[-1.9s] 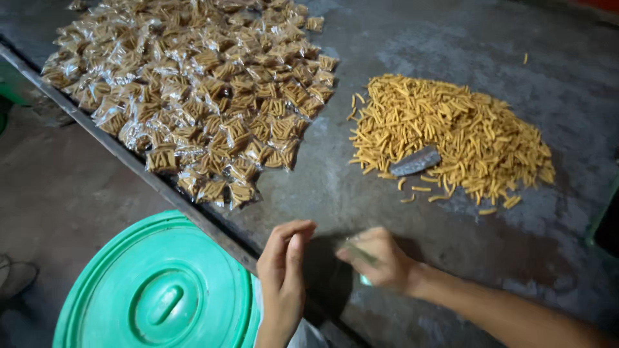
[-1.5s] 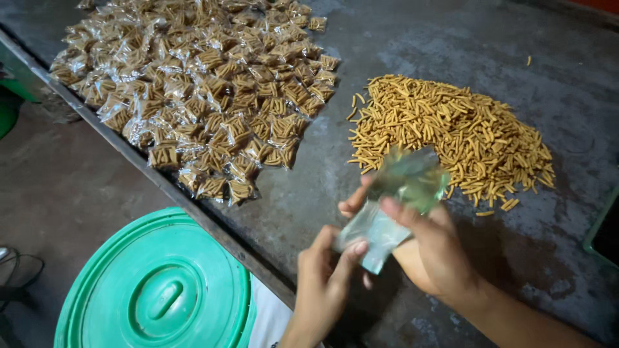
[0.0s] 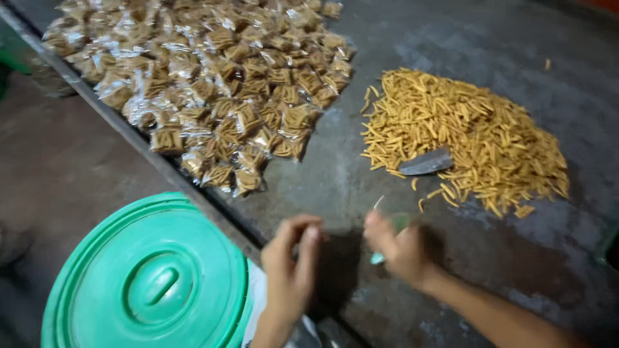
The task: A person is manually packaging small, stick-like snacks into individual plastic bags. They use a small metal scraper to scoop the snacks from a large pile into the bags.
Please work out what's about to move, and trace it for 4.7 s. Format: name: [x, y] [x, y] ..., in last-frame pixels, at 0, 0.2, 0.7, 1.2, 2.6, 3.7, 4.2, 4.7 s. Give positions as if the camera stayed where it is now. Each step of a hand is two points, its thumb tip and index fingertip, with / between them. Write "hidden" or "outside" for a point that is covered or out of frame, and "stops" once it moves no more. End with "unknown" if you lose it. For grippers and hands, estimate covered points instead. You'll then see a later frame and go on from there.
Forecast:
stack of clear greenish plastic bags: [389, 237] [413, 208] [427, 223] [415, 226] [407, 216] [386, 216] [484, 165] [387, 209]
left hand: [322, 237]/[329, 231] [379, 272]/[391, 247] [395, 258]/[378, 250] [324, 226]/[324, 216] [368, 239]/[376, 224] [317, 225]/[352, 238] [307, 229]/[339, 238] [324, 249]/[340, 242]
right hand: [379, 218]/[392, 247] [433, 165]/[406, 192] [409, 212]/[387, 201] [412, 214]/[405, 240] [426, 168]/[399, 186] [398, 211]/[395, 208] [508, 166]/[476, 185] [389, 210]/[386, 197]

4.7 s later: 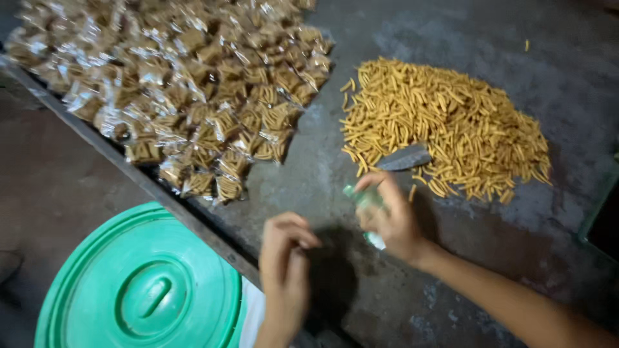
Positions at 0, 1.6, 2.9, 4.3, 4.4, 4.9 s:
stack of clear greenish plastic bags: [368, 207] [375, 216] [387, 201] [374, 218] [349, 217] [384, 205]
left hand: [305, 254]/[320, 246] [307, 233]/[324, 230] [347, 252]/[352, 247] [303, 234]/[310, 218] [305, 233]/[313, 217] [361, 250]/[342, 216]
right hand: [370, 208]/[366, 195] [375, 213]/[378, 231] [404, 179]/[375, 184] [370, 198]/[365, 188] [348, 219]/[340, 208] [396, 168]/[388, 156]

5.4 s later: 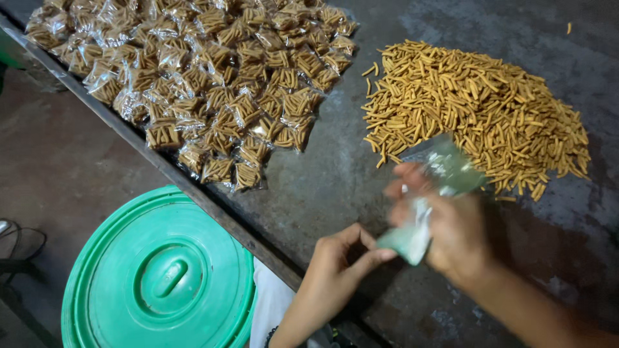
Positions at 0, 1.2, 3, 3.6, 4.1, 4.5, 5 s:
stack of clear greenish plastic bags: [428, 201] [485, 206] [401, 217] [381, 224] [406, 204] [447, 162] [395, 236]
left hand: [387, 254]/[379, 262] [308, 225]/[328, 232] [333, 231]/[336, 216] [333, 228]/[336, 214] [384, 249]/[395, 228] [438, 178]/[440, 189] [327, 212]/[339, 209]
right hand: [416, 184]/[407, 186] [422, 196]/[416, 200] [390, 209]/[376, 212] [379, 221]/[387, 239] [401, 169]/[401, 170] [477, 146]/[470, 109] [390, 214]/[401, 239]

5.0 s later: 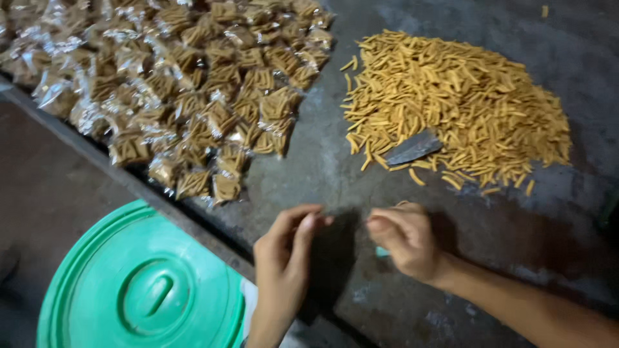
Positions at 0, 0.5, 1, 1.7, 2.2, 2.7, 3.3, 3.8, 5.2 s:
stack of clear greenish plastic bags: [386, 246] [439, 219] [380, 226] [371, 211] [408, 223] [457, 234] [416, 199] [413, 217] [389, 223]
left hand: [313, 225]/[326, 220] [301, 228]/[314, 221] [304, 226]/[316, 218] [332, 225]/[313, 253] [399, 248]/[391, 245] [445, 261]/[436, 280] [388, 232]/[389, 225] [392, 246]/[385, 251] [284, 227]/[286, 209]
right hand: [379, 223]/[391, 248] [444, 243]/[419, 230] [376, 199]/[365, 190] [393, 185]/[382, 191] [421, 182]/[421, 203] [455, 173]/[450, 234] [490, 171]/[441, 142] [461, 180]/[425, 170] [375, 197]/[382, 224]

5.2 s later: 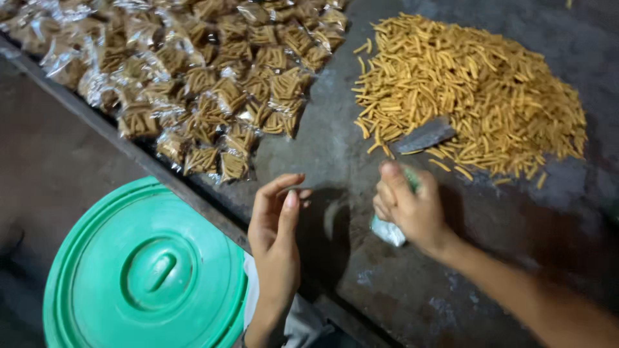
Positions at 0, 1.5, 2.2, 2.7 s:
stack of clear greenish plastic bags: [396, 208] [390, 203] [396, 182] [387, 200]
left hand: [290, 205]/[292, 188] [373, 250]/[367, 233] [355, 234]/[362, 233] [374, 252]/[365, 253]
right hand: [383, 181]/[389, 208] [402, 144]/[398, 195] [403, 148]/[381, 158] [381, 148]/[366, 173]

